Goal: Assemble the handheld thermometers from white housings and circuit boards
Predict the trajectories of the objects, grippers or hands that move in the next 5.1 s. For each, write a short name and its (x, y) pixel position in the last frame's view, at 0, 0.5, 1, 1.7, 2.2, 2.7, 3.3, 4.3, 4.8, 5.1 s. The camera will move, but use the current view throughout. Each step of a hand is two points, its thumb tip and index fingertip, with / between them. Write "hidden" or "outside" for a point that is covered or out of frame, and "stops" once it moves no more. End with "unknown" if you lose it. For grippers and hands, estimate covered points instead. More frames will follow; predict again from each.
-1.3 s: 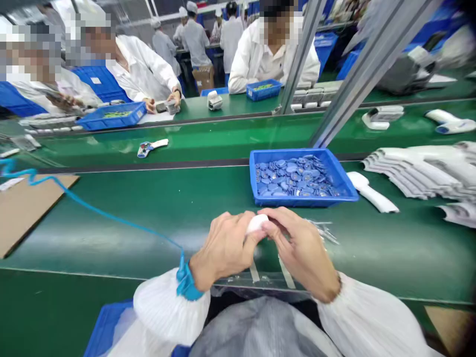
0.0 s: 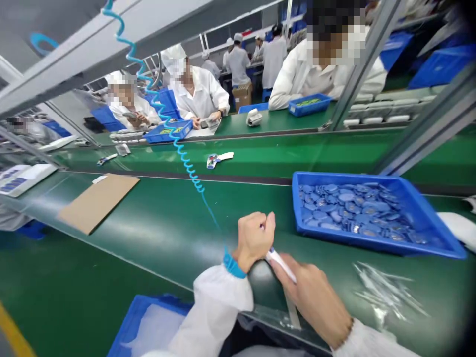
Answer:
assembled white thermometer: (277, 261) (464, 143) stops
thermometer body with circuit board and blue display: (219, 159) (237, 151) (249, 162) hidden hidden (393, 300) (379, 304) (310, 316) (313, 272) (291, 253)
white housing half shell: (461, 229) (461, 229) (461, 229) (461, 229) outside (412, 295) (322, 283) (303, 290) (287, 265) (271, 248)
left hand: (273, 218)/(265, 236) (236, 143)/(231, 148) (245, 167)/(243, 169) (308, 271)/(311, 268) (321, 275)/(318, 273) (309, 255)/(318, 271) (323, 285)/(313, 266) (312, 294)/(311, 285) (292, 275)/(279, 268) (261, 257)/(263, 244)

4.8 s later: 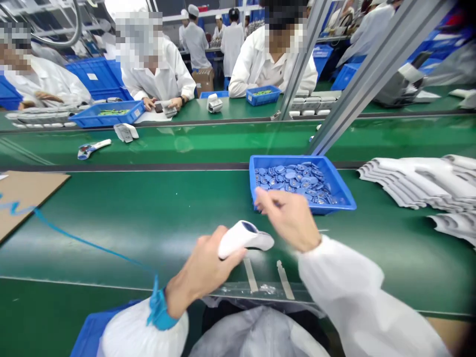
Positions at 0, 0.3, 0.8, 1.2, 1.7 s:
thermometer body with circuit board and blue display: (248, 236) (229, 232) (217, 231) (228, 232) (232, 234)
white housing half shell: (242, 240) (230, 228) (217, 229) (225, 232) (231, 234)
left hand: (248, 248)/(237, 245) (222, 239)/(223, 226) (226, 218)/(219, 226) (237, 227)/(229, 223) (242, 228)/(236, 228)
right hand: (255, 196)/(257, 216) (263, 179)/(262, 176) (258, 180)/(259, 176) (258, 177)/(254, 180) (252, 179)/(255, 175)

